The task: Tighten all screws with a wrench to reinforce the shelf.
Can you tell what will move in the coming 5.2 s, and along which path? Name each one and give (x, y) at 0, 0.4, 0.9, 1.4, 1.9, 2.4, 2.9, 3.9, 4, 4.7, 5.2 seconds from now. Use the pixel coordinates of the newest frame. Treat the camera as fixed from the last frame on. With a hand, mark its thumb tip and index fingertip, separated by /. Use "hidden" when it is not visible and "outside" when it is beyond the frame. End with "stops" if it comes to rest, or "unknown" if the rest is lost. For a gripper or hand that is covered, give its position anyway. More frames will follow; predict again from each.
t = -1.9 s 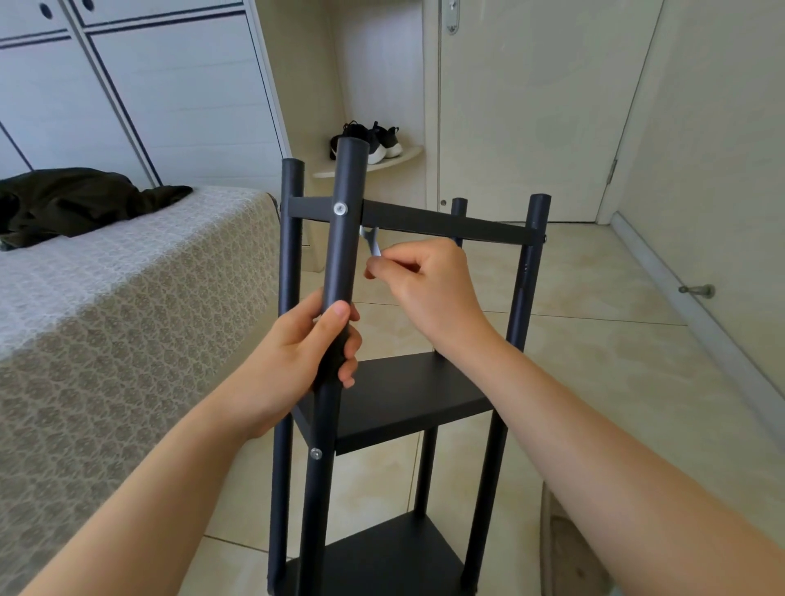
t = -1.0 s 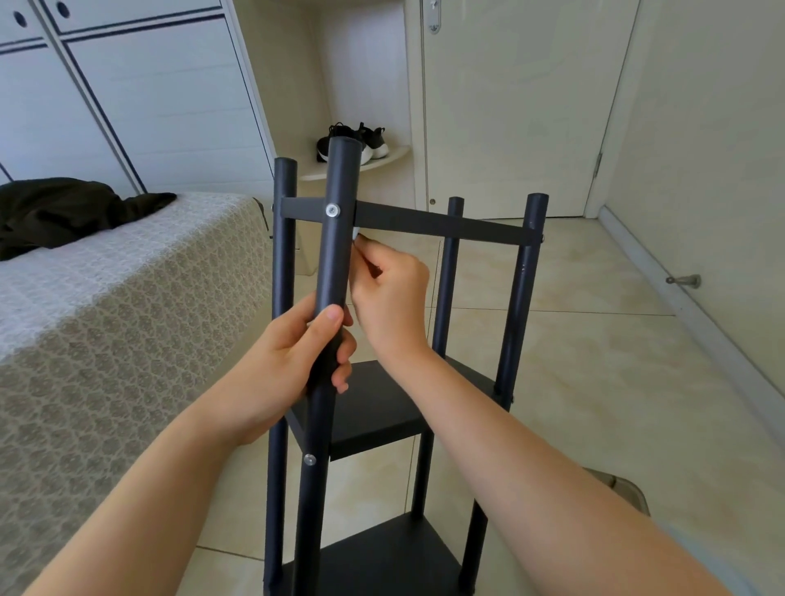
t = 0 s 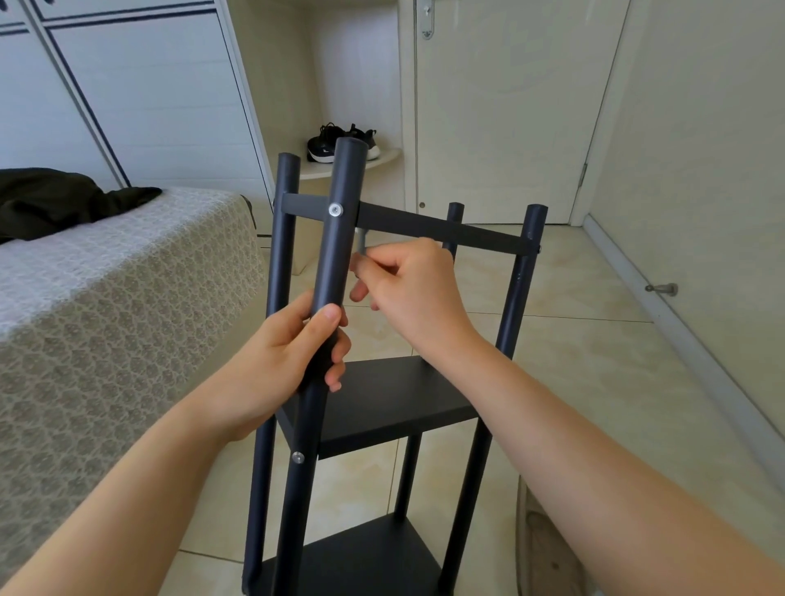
black three-tier shelf rack: (377, 401) (369, 403) (368, 400) (380, 401) (379, 397) (367, 388) (389, 387) (379, 404) (372, 409) (382, 421) (381, 421)
small silver wrench: (361, 245) (349, 237) (360, 248) (482, 307) (500, 300) (507, 297) (499, 268) (437, 281) (425, 284) (406, 249) (398, 271)
left hand: (340, 305)/(346, 326) (333, 308)/(340, 327) (328, 308)/(337, 328) (353, 318)/(349, 329) (337, 328)/(327, 329) (292, 307)/(286, 300) (277, 307)/(274, 298) (301, 345)/(265, 296) (351, 353)/(325, 302) (395, 312)/(396, 322) (384, 294)/(396, 303)
right hand: (354, 255)/(348, 287) (343, 245)/(339, 276) (359, 261)/(354, 284) (481, 320)/(479, 340) (493, 313)/(485, 319) (499, 309)/(491, 314) (498, 291)/(480, 290) (438, 306)/(415, 297) (422, 308)/(401, 299) (402, 275)/(381, 285) (396, 284)/(389, 311)

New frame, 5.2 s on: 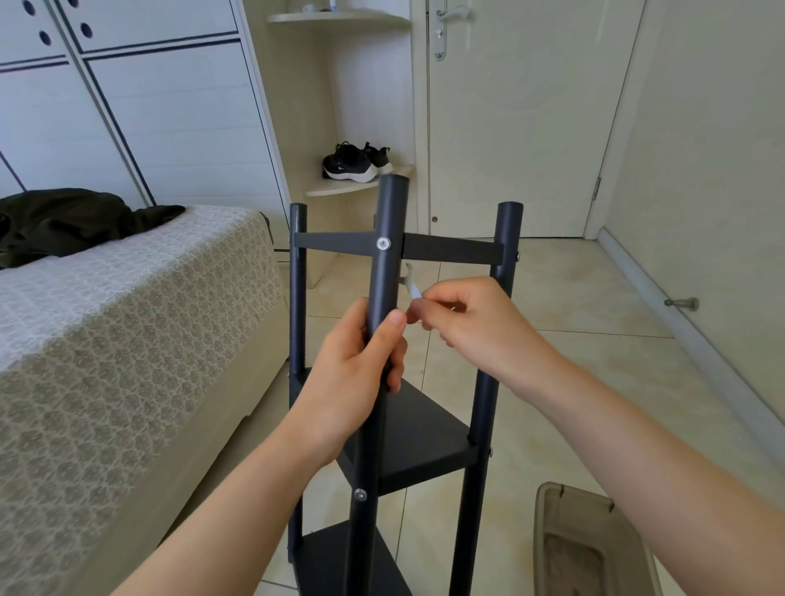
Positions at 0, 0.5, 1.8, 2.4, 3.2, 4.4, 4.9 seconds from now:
black three-tier shelf rack: (397, 436) (422, 439) (401, 432) (403, 436) (404, 432) (414, 434) (410, 436)
small silver wrench: (413, 288) (433, 269) (376, 262) (388, 264) (374, 261) (387, 262) (388, 262)
left hand: (401, 311)/(412, 320) (416, 298)/(436, 311) (362, 296)/(380, 316) (366, 303)/(380, 324) (369, 301)/(382, 325) (382, 303)/(393, 324) (378, 301)/(389, 319)
right hand: (412, 300)/(405, 327) (429, 278)/(418, 301) (375, 270)/(374, 300) (386, 269)/(386, 298) (367, 270)/(369, 303) (379, 271)/(376, 303) (386, 268)/(388, 305)

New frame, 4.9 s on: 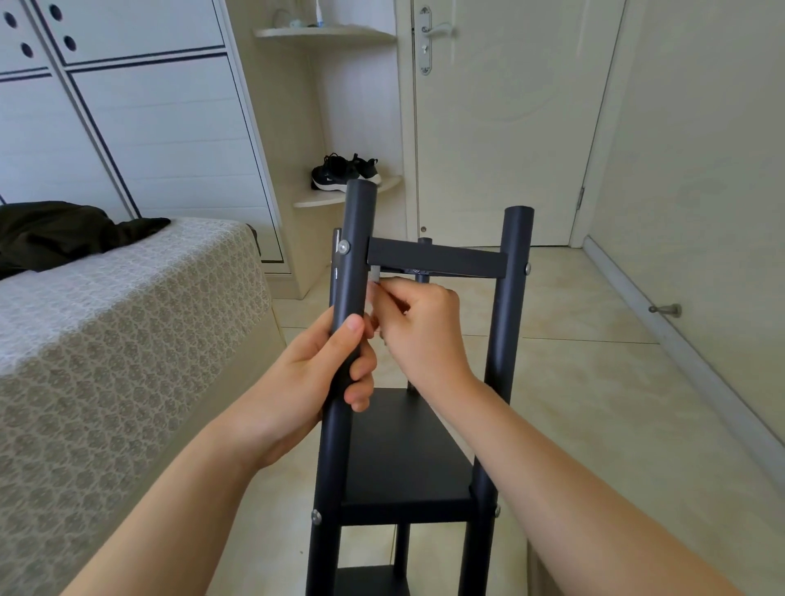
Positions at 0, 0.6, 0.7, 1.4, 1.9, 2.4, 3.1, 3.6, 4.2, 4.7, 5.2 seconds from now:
black three-tier shelf rack: (397, 455) (405, 450) (405, 451) (422, 431) (431, 419) (419, 423) (412, 418) (419, 432) (410, 433) (407, 437) (403, 436)
small silver wrench: (374, 276) (484, 290) (500, 290) (514, 257) (504, 255) (444, 262) (439, 280) (420, 288) (397, 273) hidden hidden
left hand: (363, 317)/(375, 334) (367, 311)/(369, 330) (370, 314)/(370, 331) (378, 313)/(387, 297) (368, 301)/(371, 291) (358, 295)/(346, 262) (402, 313)/(407, 338) (400, 315)/(416, 329) (383, 320)/(396, 341) (380, 323)/(393, 343) (371, 317)/(387, 336)
right hand: (372, 282)/(375, 320) (478, 309)/(486, 341) (490, 310)/(490, 329) (496, 276)/(486, 278) (487, 275)/(476, 276) (433, 282)/(416, 279) (431, 297)/(415, 303) (420, 297)/(403, 322) (394, 280)/(394, 309) (384, 280)/(377, 306) (370, 278)/(359, 297)

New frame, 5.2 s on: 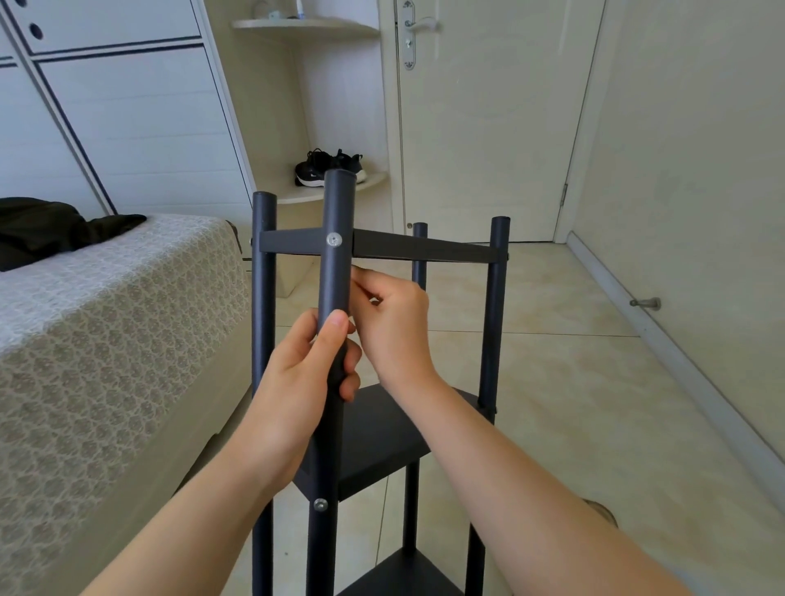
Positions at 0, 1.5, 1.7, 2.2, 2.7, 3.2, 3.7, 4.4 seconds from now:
black three-tier shelf rack: (378, 435) (379, 433) (377, 432) (381, 433) (382, 434) (377, 435) (372, 434) (345, 454)
small silver wrench: hidden hidden hidden (372, 271) (367, 272) (383, 295) (398, 315) (337, 419)
left hand: (344, 314)/(362, 333) (346, 315)/(364, 333) (346, 312)/(366, 332) (354, 315)/(370, 337) (356, 318)/(375, 335) (352, 316)/(373, 330) (351, 305)/(364, 325) (355, 311)/(363, 310)
right hand: (346, 274)/(335, 294) (347, 274)/(337, 296) (348, 283)/(342, 306) (375, 285)/(364, 306) (362, 280)/(355, 302) (354, 275)/(346, 299) (388, 332)/(386, 345) (333, 445)/(317, 446)

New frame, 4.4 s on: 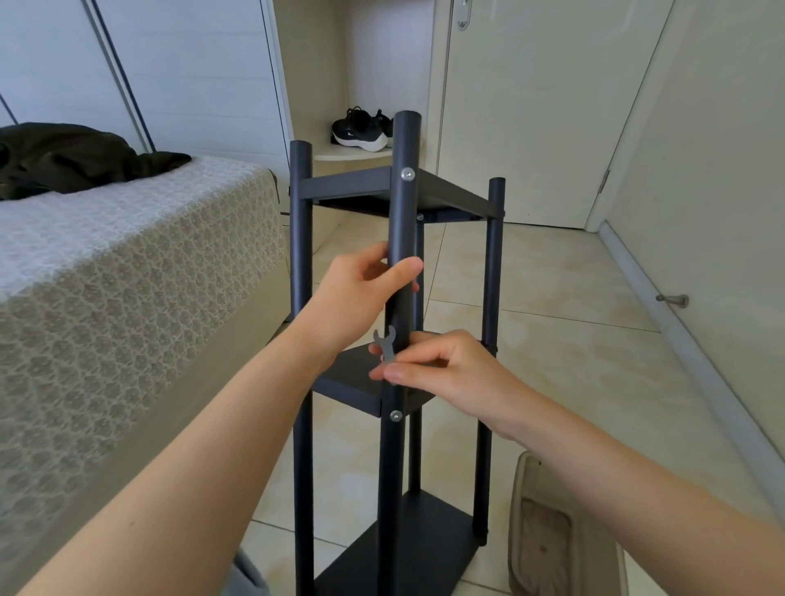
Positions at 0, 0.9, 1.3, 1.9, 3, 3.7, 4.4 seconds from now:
black three-tier shelf rack: (392, 379) (380, 379) (388, 374) (393, 356) (407, 356) (436, 363) (430, 366)
small silver wrench: (388, 348) (391, 333) (421, 328) (448, 391) (392, 394) (416, 380) (390, 372)
left hand: (414, 254)/(419, 254) (416, 437)/(420, 436) (409, 424)/(424, 437) (382, 398)/(395, 411) (371, 382)/(388, 408) (404, 390)/(407, 390) (374, 383)/(384, 392)
right hand: (382, 370)/(369, 369) (380, 354)/(374, 354) (411, 343)/(400, 344) (445, 406)/(440, 406) (393, 404)/(388, 408) (417, 391)/(408, 395) (391, 381)/(386, 387)

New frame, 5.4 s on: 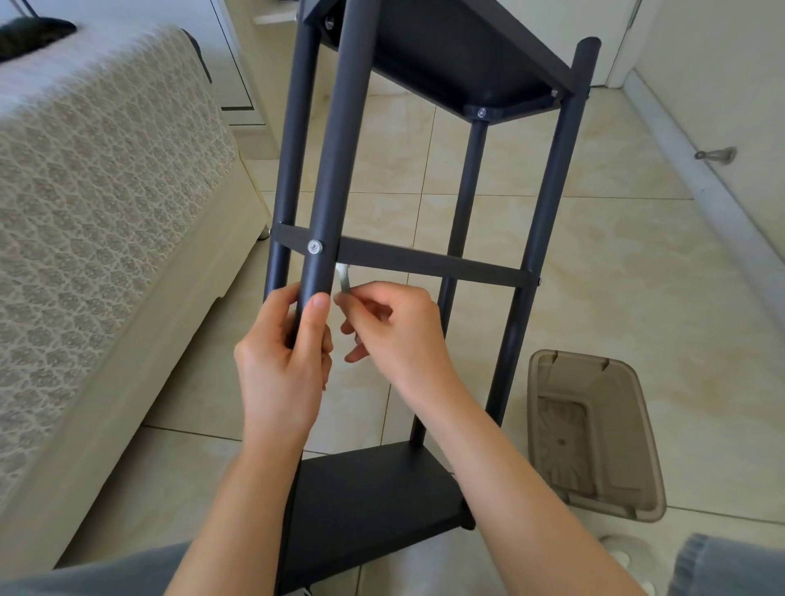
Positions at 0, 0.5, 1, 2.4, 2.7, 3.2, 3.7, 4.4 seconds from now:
black three-tier shelf rack: (396, 258) (395, 259) (392, 259) (409, 260) (408, 262) (407, 267) (408, 276) (377, 279)
small silver wrench: (343, 280) (342, 275) (332, 270) (349, 270) (356, 280) (490, 312) (569, 265) (501, 220)
left hand: (315, 291)/(325, 298) (310, 293)/(322, 299) (307, 295)/(318, 295) (326, 296)/(334, 296) (329, 294)/(333, 303) (336, 316)/(332, 299) (336, 337)/(324, 322) (246, 322)/(249, 356)
right hand: (346, 297)/(338, 304) (342, 284)/(336, 302) (328, 281)/(323, 284) (346, 280)/(336, 297) (348, 292)/(339, 312) (473, 330)/(460, 337) (552, 279)/(540, 293) (494, 237)/(479, 244)

